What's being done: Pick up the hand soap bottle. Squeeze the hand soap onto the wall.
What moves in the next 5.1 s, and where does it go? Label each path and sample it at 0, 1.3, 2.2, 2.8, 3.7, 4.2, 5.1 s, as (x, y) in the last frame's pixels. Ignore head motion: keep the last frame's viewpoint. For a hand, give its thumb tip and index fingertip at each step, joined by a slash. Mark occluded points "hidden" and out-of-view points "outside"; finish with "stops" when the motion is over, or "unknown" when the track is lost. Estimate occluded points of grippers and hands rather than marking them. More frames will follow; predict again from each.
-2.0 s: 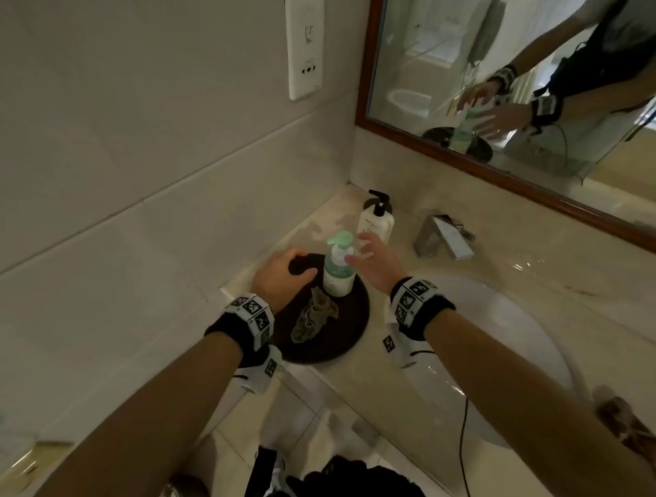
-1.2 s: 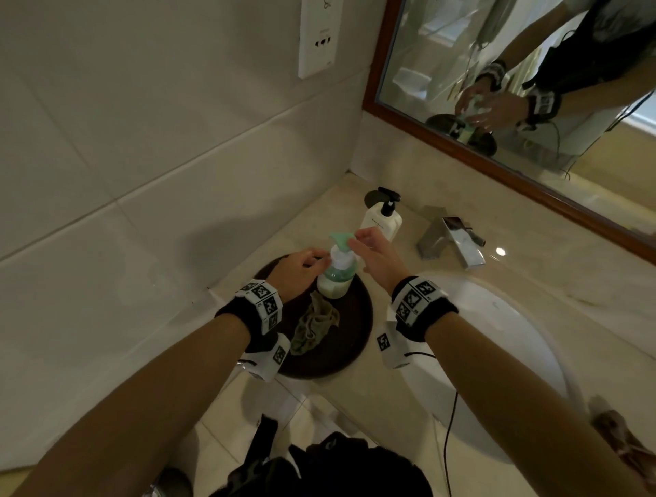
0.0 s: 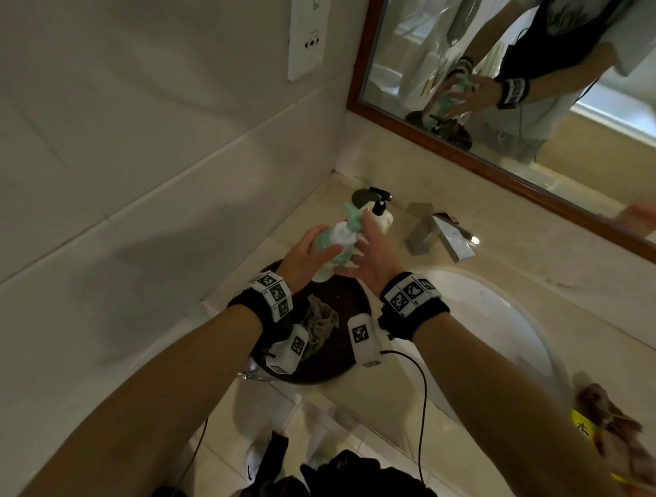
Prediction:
green pump hand soap bottle: (336, 244) (14, 416) hidden hidden hidden hidden hidden
left hand: (342, 245)/(328, 227) outside unknown
right hand: (362, 212)/(341, 224) outside unknown

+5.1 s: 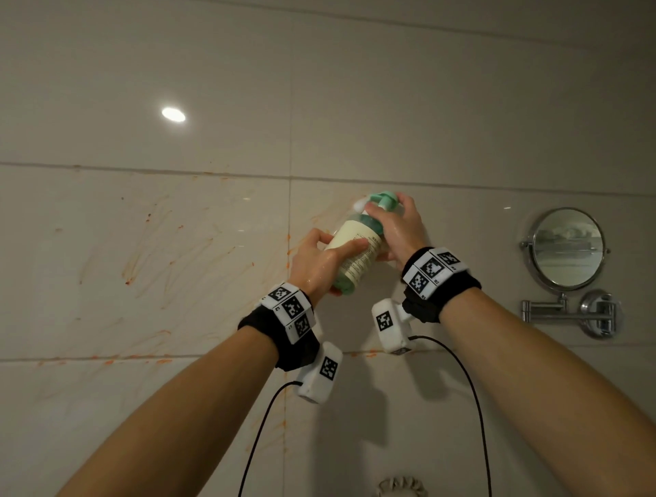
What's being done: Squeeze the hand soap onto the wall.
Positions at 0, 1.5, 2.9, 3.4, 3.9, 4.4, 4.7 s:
green pump hand soap bottle: (358, 244) (223, 240) (203, 200) (169, 210) (142, 200) (108, 209) (92, 205)
left hand: (366, 240)/(339, 246) (216, 231)/(201, 242) (190, 188)/(180, 203) (155, 199)/(145, 215) (123, 189)/(116, 206) (76, 189)/(89, 212) (64, 192)/(75, 213)
right hand: (365, 205)/(384, 194) (220, 200)/(248, 187) (206, 163)/(233, 146) (173, 172)/(196, 153) (145, 160)/(172, 139) (108, 167)/(140, 148) (89, 164)/(119, 144)

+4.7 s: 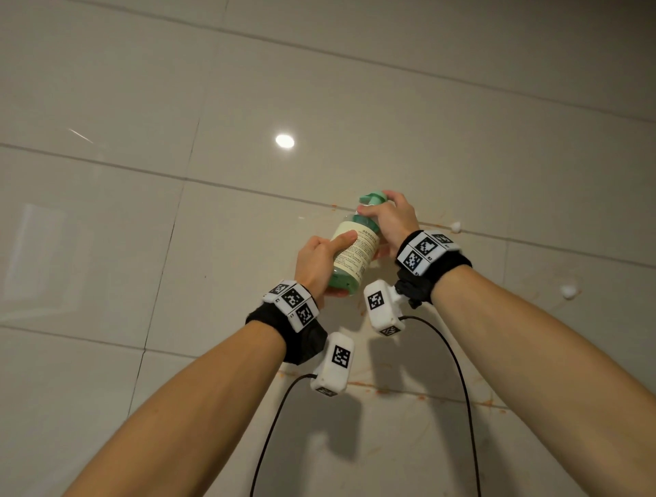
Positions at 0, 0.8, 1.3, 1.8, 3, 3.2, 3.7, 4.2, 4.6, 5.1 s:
green pump hand soap bottle: (355, 245) (353, 255) (390, 292) (395, 301) (425, 338) (424, 342) (420, 343) (453, 382) (446, 406) (422, 414)
left hand: (355, 235)/(340, 249) (353, 243)/(341, 256) (394, 285)/(395, 297) (397, 293)/(395, 308) (425, 329)/(430, 342) (426, 333)/(424, 349) (425, 334)/(419, 347) (464, 378)/(449, 384) (448, 404)/(444, 414) (428, 413)/(425, 417)
right hand: (360, 210)/(376, 194) (356, 217)/(375, 201) (394, 252)/(413, 235) (398, 261)/(417, 249) (431, 300)/(445, 281) (431, 304)/(445, 287) (428, 302)/(444, 290) (457, 340)/(467, 321) (449, 364)/(458, 344) (425, 367)/(439, 349)

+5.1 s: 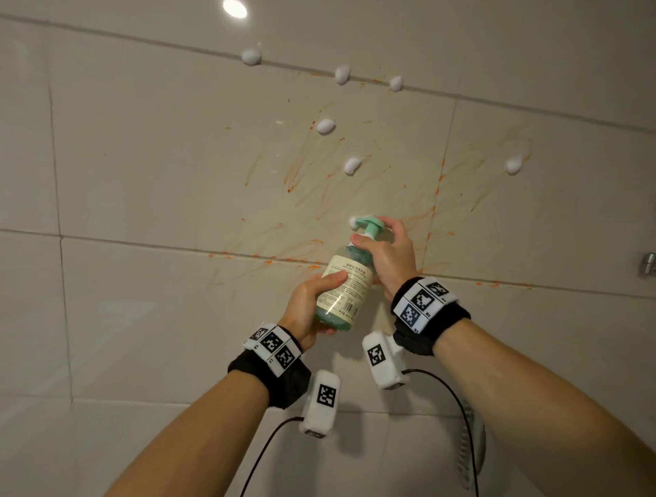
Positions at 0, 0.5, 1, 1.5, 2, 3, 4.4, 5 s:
green pump hand soap bottle: (346, 280) (305, 286) (281, 294) (260, 295) (218, 295) (287, 311) (377, 292) (414, 292)
left hand: (347, 276)/(351, 283) (301, 284)/(309, 286) (277, 292)/(288, 294) (251, 294)/(271, 295) (209, 294)/(232, 297) (280, 310)/(296, 314) (378, 289)/(383, 297) (423, 290)/(427, 296)
right hand: (353, 237)/(370, 221) (305, 243)/(324, 224) (287, 247)/(303, 235) (264, 256)/(285, 227) (222, 256)/(243, 230) (293, 273)/(315, 251) (384, 251)/(406, 235) (422, 253)/(440, 241)

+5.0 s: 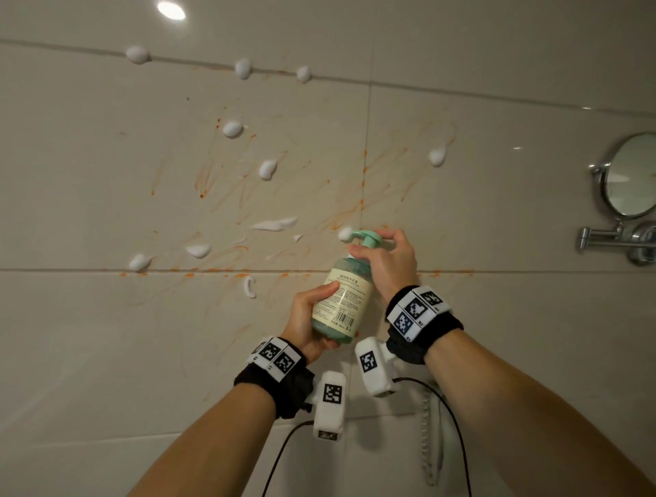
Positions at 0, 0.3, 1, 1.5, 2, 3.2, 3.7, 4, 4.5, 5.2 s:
green pump hand soap bottle: (345, 292) (366, 272) (384, 281) (375, 313) (353, 347) (423, 317) (428, 313) (455, 308) (459, 314) (467, 312)
left hand: (348, 289)/(360, 295) (363, 264)/(378, 279) (388, 285)/(389, 285) (379, 313)/(386, 319) (360, 350)/(366, 351) (434, 316)/(440, 325) (430, 309)/(441, 315) (459, 313)/(457, 316) (471, 318)/(473, 319) (474, 313)/(470, 315)
right hand: (351, 249)/(370, 235) (370, 229)/(392, 211) (385, 241)/(405, 222) (374, 272)/(393, 252) (356, 304)/(375, 284) (428, 275)/(448, 256) (433, 270)/(451, 253) (461, 263)/(481, 250) (462, 273)/(482, 256) (476, 274)/(493, 257)

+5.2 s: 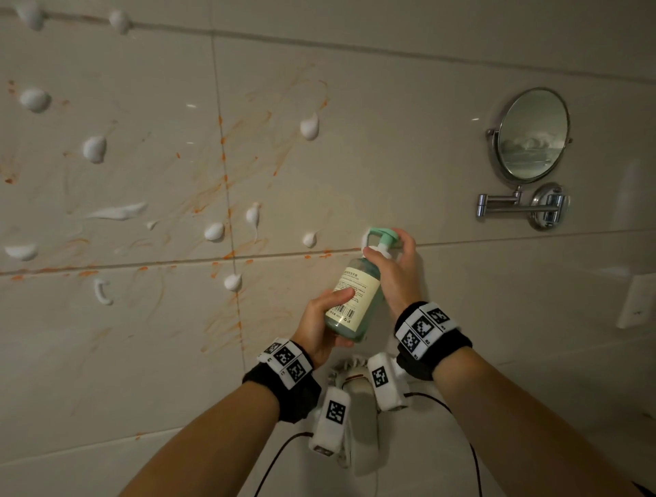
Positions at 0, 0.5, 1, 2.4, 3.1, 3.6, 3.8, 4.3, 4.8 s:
green pump hand soap bottle: (356, 291) (333, 304) (274, 353) (259, 398) (213, 401) (127, 414) (104, 419) (103, 444) (111, 449)
left hand: (355, 293)/(362, 294) (332, 306)/(342, 306) (271, 359)/(287, 358) (250, 400)/(268, 402) (202, 401)/(234, 397) (111, 419)/(148, 412) (84, 427)/(133, 412) (94, 444)/(123, 444) (94, 448)/(125, 451)
right hand: (364, 250)/(386, 231) (341, 259)/(361, 238) (283, 307)/(309, 284) (274, 351)/(300, 333) (218, 354)/(255, 324) (127, 361)/(164, 328) (105, 365)/(135, 336) (112, 388)/(143, 357) (134, 391)/(162, 372)

